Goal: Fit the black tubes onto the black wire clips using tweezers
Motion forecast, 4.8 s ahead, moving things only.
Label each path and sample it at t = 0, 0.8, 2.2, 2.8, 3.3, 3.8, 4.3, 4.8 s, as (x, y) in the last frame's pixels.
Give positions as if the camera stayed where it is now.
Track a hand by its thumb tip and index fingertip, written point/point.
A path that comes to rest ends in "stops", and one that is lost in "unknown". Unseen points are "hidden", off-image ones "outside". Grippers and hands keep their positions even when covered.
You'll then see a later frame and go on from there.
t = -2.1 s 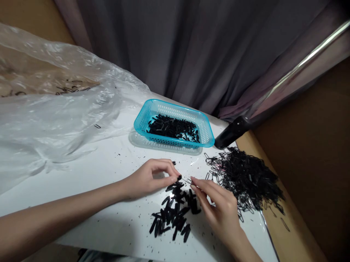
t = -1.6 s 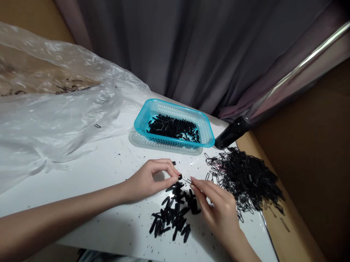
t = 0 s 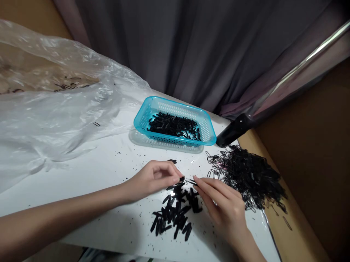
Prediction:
left hand: (182, 179)/(176, 185) (182, 186)/(175, 188) (180, 186)/(173, 190) (182, 181)/(171, 185) (182, 180)/(174, 184) (180, 179)/(175, 184) stops
right hand: (201, 188)/(193, 180) (202, 189)/(195, 182) (201, 195)/(193, 186) (199, 194)/(192, 185) (199, 193)/(191, 183) (198, 191)/(190, 182) (197, 191)/(190, 181) (190, 184)/(186, 183)

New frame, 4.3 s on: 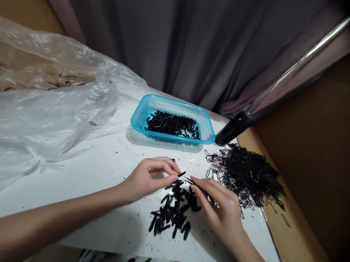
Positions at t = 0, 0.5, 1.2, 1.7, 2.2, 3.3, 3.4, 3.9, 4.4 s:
black tweezers: (192, 183) (190, 181) (200, 177) (205, 178) (195, 188) (198, 178) (198, 178) (196, 184) (193, 184)
small black plastic piece: (182, 174) (181, 172) (181, 176) (169, 161) stops
small black plastic piece: hidden hidden hidden hidden (177, 178) (177, 170) (176, 168) (178, 177) (179, 179)
left hand: (177, 177)/(176, 183) (178, 176)/(173, 181) (179, 179)/(170, 184) (169, 160)/(167, 162) (175, 178)/(177, 179) (179, 172)/(173, 182) (177, 172)/(171, 183) (180, 184)/(180, 182) (180, 184)/(181, 184)
right hand: (196, 190)/(189, 180) (188, 183)/(184, 182) (197, 179)/(193, 180) (199, 177)/(195, 175) (189, 187)/(184, 186) (201, 181)/(194, 172) (200, 182)/(193, 173) (197, 189)/(190, 180) (196, 190)/(188, 182)

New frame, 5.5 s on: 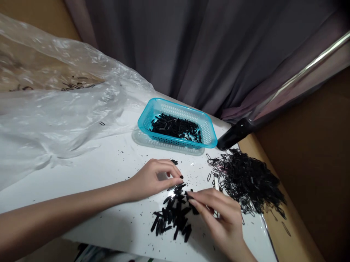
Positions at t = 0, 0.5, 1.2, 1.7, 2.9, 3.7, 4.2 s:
black tweezers: (192, 198) (201, 189) (195, 190) (193, 189) (203, 188) (204, 186) (199, 187)
small black plastic piece: (181, 177) (181, 182) (181, 184) (182, 185) hidden (171, 159) hidden
small black plastic piece: hidden hidden hidden hidden (178, 180) (178, 175) (172, 164)
left hand: (182, 181)/(180, 187) (184, 189)/(182, 191) (184, 192)/(185, 193) (184, 191)/(184, 193) (173, 182)/(171, 180) (177, 177)/(173, 179) (171, 167)/(165, 170)
right hand: (196, 199)/(188, 192) (198, 190)/(191, 185) (196, 194)/(188, 188) (201, 195)/(188, 188) (197, 186)/(193, 185) (198, 186)/(193, 181) (193, 186)/(187, 181)

